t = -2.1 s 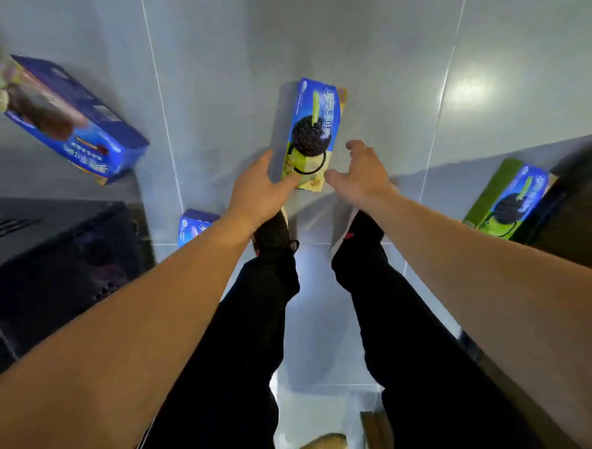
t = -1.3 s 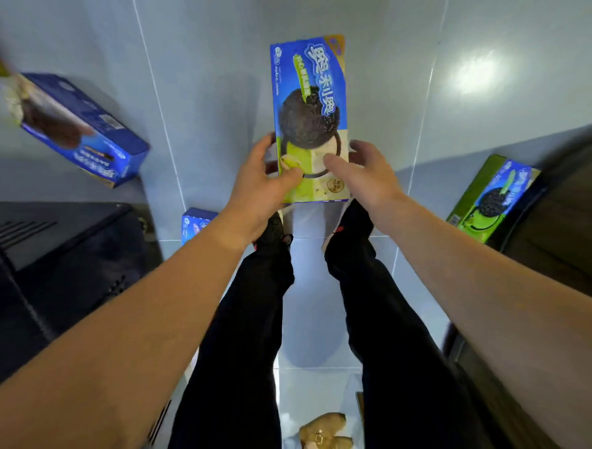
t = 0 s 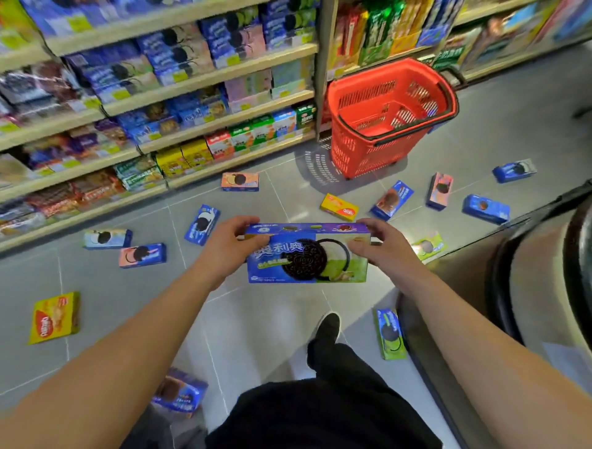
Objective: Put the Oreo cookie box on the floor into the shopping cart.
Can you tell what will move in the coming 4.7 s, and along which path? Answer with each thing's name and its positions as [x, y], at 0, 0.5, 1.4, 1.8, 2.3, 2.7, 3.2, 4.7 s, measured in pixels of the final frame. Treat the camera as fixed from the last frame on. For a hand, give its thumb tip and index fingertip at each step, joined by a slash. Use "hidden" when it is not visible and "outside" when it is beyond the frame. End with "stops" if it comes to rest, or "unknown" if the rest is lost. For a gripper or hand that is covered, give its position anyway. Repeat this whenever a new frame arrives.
blue and light green Oreo box: [308, 254] [328, 106] [400, 24] [411, 45] [397, 110] [394, 126] [396, 126] [398, 85]
left hand: [265, 235]/[260, 219] [296, 88]/[291, 79] [379, 15]/[384, 3] [393, 40]/[398, 31] [387, 103]/[394, 96] [384, 124]/[391, 116] [385, 126]/[392, 116] [361, 113]/[370, 98]
right hand: [350, 247]/[354, 226] [364, 104]/[371, 90] [417, 45]/[436, 35] [417, 61]/[434, 59] [402, 129]/[408, 128] [403, 140]/[407, 140] [399, 143]/[410, 138] [371, 144]/[392, 132]

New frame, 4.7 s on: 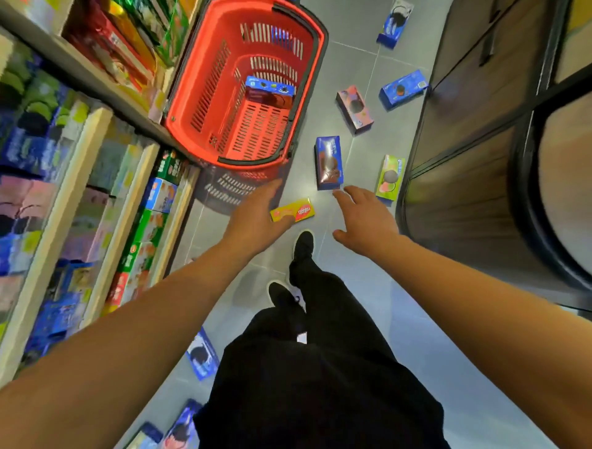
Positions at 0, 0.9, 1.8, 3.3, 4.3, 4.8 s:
yellow Nabati wafer box: [293, 211] [293, 211] [292, 217] [221, 171] [211, 1] [248, 51]
left hand: [295, 218]/[279, 178] [286, 247]/[270, 228] [289, 234]/[279, 211] [182, 171]/[170, 154] [189, 17]/outside [239, 60]/[234, 49]
right hand: [332, 231]/[337, 190] [314, 240]/[308, 217] [308, 223]/[298, 204] [282, 175]/[271, 146] [242, 28]/[244, 5] [268, 64]/[272, 57]

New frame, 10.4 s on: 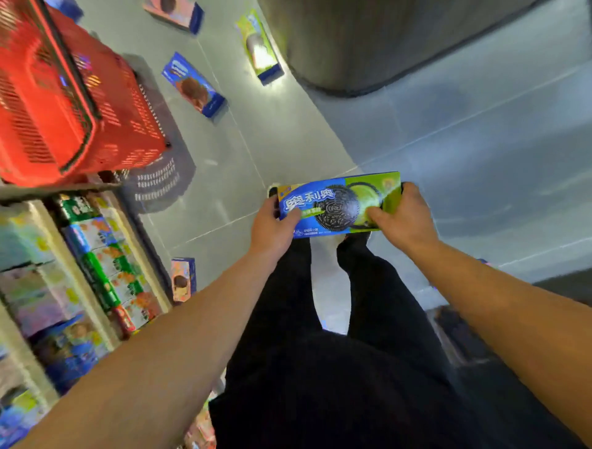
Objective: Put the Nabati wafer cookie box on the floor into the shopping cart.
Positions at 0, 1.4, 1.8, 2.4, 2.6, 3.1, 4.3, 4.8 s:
blue and green matcha Oreo box: [339, 205] outside outside outside [14, 90] [82, 108] [73, 94] [73, 94]
left hand: [301, 211]/[294, 199] outside outside outside [2, 102]/outside [80, 119]/[68, 109] outside outside
right hand: [371, 208]/[393, 192] outside outside outside [25, 85]/[18, 66] [89, 99]/[83, 87] outside/[2, 66] outside

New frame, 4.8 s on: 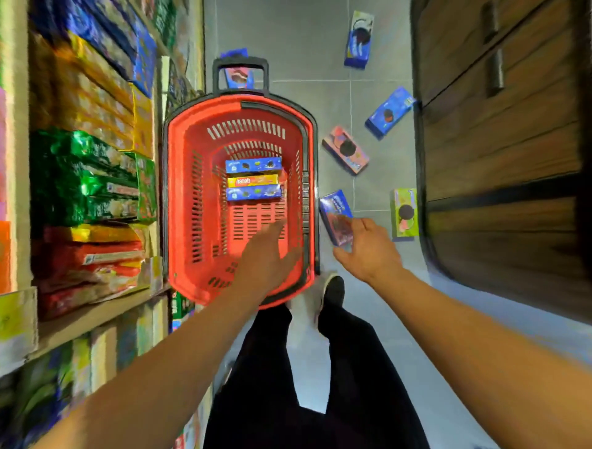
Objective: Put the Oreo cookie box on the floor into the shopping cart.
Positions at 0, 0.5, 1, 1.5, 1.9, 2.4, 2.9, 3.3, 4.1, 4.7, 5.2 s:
blue chocolate Oreo cake box: [337, 218] [337, 218] [337, 218] [340, 214] [351, 212] [399, 196] [429, 252] [456, 401] [261, 375] [221, 284] [243, 227]
left hand: [300, 248]/[284, 219] [401, 232]/[380, 210] [385, 223]/[372, 210] [345, 225]/[330, 223] [353, 229]/[345, 225] [395, 218]/[384, 214] [422, 272]/[384, 226] [434, 440]/[415, 343] [228, 437]/[174, 351] [185, 312]/[161, 263] [229, 246]/[207, 220]
right hand: [334, 250]/[349, 219] [427, 244]/[434, 218] [404, 232]/[407, 213] [354, 228]/[359, 220] [356, 226]/[357, 230] [407, 213]/[408, 217] [457, 284]/[463, 238] outside/[473, 358] [315, 389]/[314, 305] [263, 285]/[268, 234] [269, 244]/[268, 214]

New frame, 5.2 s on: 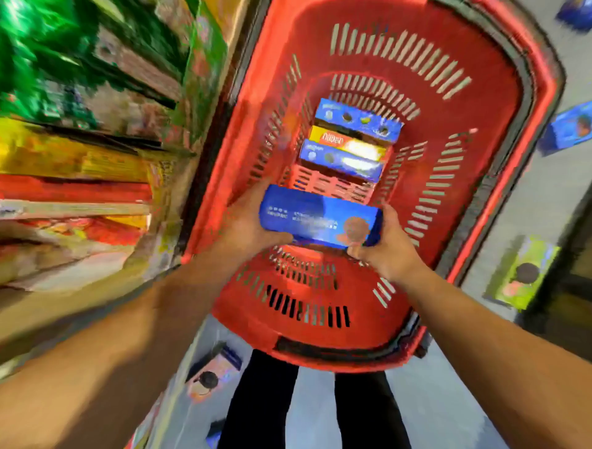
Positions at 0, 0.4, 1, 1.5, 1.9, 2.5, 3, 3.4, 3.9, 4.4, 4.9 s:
blue chocolate Oreo cake box: [320, 218] [329, 193] [332, 187] [348, 194] stops
lime green and pink Oreo box: [525, 272] [525, 272] [525, 272] [525, 272] [525, 272] [525, 272] [525, 272] [525, 272] [522, 268] [510, 260] outside
left hand: [290, 242]/[270, 185] [311, 210]/[293, 170] [313, 204]/[300, 164] [355, 439]/[311, 251] unknown
right hand: [351, 263]/[367, 214] [349, 211]/[370, 185] [342, 211]/[369, 181] outside/[536, 357] unknown

